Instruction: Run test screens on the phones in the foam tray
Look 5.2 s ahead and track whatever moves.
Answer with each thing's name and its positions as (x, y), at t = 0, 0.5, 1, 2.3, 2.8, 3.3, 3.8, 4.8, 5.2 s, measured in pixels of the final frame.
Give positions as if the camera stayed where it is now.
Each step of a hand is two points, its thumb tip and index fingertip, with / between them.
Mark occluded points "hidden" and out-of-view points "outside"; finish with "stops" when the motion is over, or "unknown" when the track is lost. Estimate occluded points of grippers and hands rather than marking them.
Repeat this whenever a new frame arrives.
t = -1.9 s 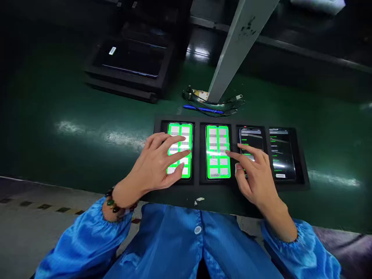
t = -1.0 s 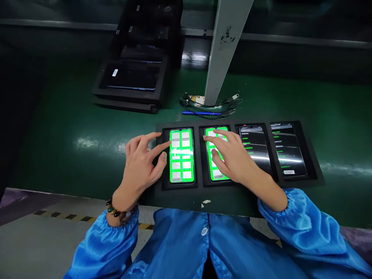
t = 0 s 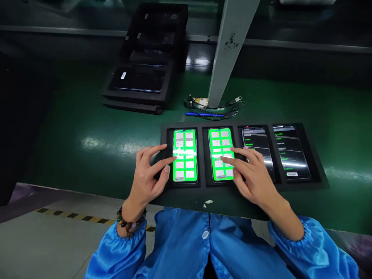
black four-slot foam tray: (241, 155) (239, 154) (232, 159) (231, 159) (227, 154) stops
left hand: (166, 166)/(175, 159) (170, 154)/(170, 140) (162, 179)/(173, 176) (176, 149)/(181, 141) (160, 142)/(161, 130) (161, 148)/(167, 139) (201, 159)/(207, 149) (197, 153)/(204, 144) (232, 167)/(241, 160)
right hand: (234, 170)/(219, 161) (327, 150)/(317, 141) (313, 167)/(316, 151) (318, 165)/(316, 152) (311, 161)/(312, 146) (296, 165)/(287, 150) (265, 162)/(251, 151) (266, 161)/(250, 150) (306, 163)/(285, 155)

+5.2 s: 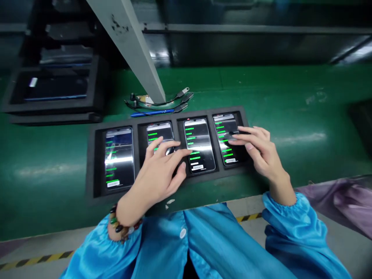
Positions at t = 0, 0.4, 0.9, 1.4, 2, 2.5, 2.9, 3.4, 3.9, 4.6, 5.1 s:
left hand: (180, 163)/(191, 153) (184, 151)/(190, 139) (141, 156)/(153, 146) (94, 168)/(109, 156) (112, 162)/(88, 144) (113, 172)/(91, 144) (110, 165)/(93, 143) (104, 162)/(93, 144) stops
right hand: (245, 143)/(230, 139) (239, 137)/(230, 125) (239, 146)/(227, 133) (173, 154)/(159, 145) (175, 170)/(157, 161) (179, 168)/(161, 159) (213, 161)/(199, 154) (248, 156)/(236, 146) (241, 138)/(232, 126) (240, 132)/(234, 125) (241, 132)/(237, 124)

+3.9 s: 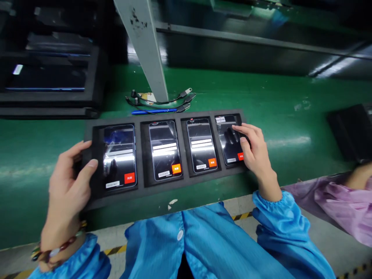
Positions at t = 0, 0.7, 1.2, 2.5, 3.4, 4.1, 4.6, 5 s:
left hand: (98, 160)/(90, 141) (100, 160)/(92, 143) (100, 159)/(89, 144) (100, 168)/(110, 153) (100, 161)/(95, 140) (103, 158)/(96, 139) (109, 132)/(104, 130) (106, 127)/(106, 133)
right hand: (243, 138)/(234, 128) (241, 134)/(235, 127) (243, 134)/(238, 126) (179, 156)/(166, 147) (248, 149)/(236, 139) (247, 138)/(240, 127) (243, 117)/(238, 116) (237, 118)/(232, 117)

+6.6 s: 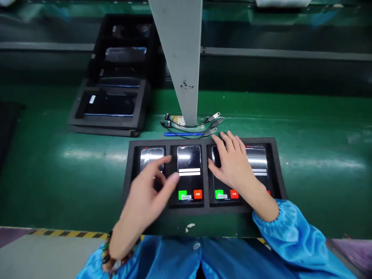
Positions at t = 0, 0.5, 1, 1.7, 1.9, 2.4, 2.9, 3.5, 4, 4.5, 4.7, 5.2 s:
black four-slot foam tray: (205, 174) (205, 174) (205, 174) (205, 174) (205, 174) (205, 174) (205, 174) (205, 174) (205, 174) (205, 174) (205, 174) (189, 183)
left hand: (172, 173)/(166, 158) (189, 199)/(178, 171) unknown
right hand: (211, 158)/(211, 138) (217, 158)/(216, 139) (272, 198)/(262, 186) (198, 220)/(182, 205) (244, 203)/(233, 186) (275, 208)/(264, 192) (272, 198)/(263, 181) (248, 193)/(236, 179) (239, 200)/(226, 185) (239, 188)/(229, 172) (258, 187)/(248, 169) (289, 190)/(286, 170)

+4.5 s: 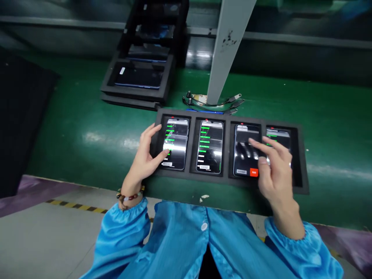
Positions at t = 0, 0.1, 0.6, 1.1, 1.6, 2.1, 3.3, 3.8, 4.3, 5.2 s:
black four-slot foam tray: (227, 148) (227, 148) (210, 150) (211, 155) (211, 155) (211, 155) (211, 155) (215, 150) (220, 144) (220, 144)
left hand: (169, 149)/(161, 126) (171, 154)/(162, 128) (146, 145)/(139, 127) (160, 135)/(139, 114) (167, 133)/(154, 117) (200, 140)/(195, 117) unknown
right hand: (261, 158)/(251, 143) (281, 159)/(271, 142) (313, 165)/(310, 147) (226, 161)/(227, 143) (226, 158)/(227, 146) (271, 157)/(274, 140) (295, 161)/(287, 148) (293, 171)/(278, 157) (285, 175)/(272, 163) (216, 176)/(200, 163)

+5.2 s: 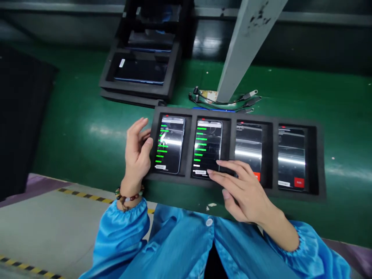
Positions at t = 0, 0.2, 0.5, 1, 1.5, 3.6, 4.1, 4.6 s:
black four-slot foam tray: (231, 150) (231, 150) (231, 150) (231, 150) (231, 150) (225, 152) stops
left hand: (151, 139)/(147, 121) (150, 142)/(147, 123) (153, 145)/(145, 123) (162, 144)/(151, 124) (163, 146)/(151, 124) (153, 114)/(155, 108) (153, 110)/(154, 108) (150, 111)/(152, 109)
right hand: (226, 188)/(208, 173) (224, 179)/(209, 163) (223, 183)/(208, 169) (228, 183)/(213, 167) (229, 183)/(214, 167) (341, 117)/(313, 119) (334, 120)/(317, 119) (265, 183)/(249, 168)

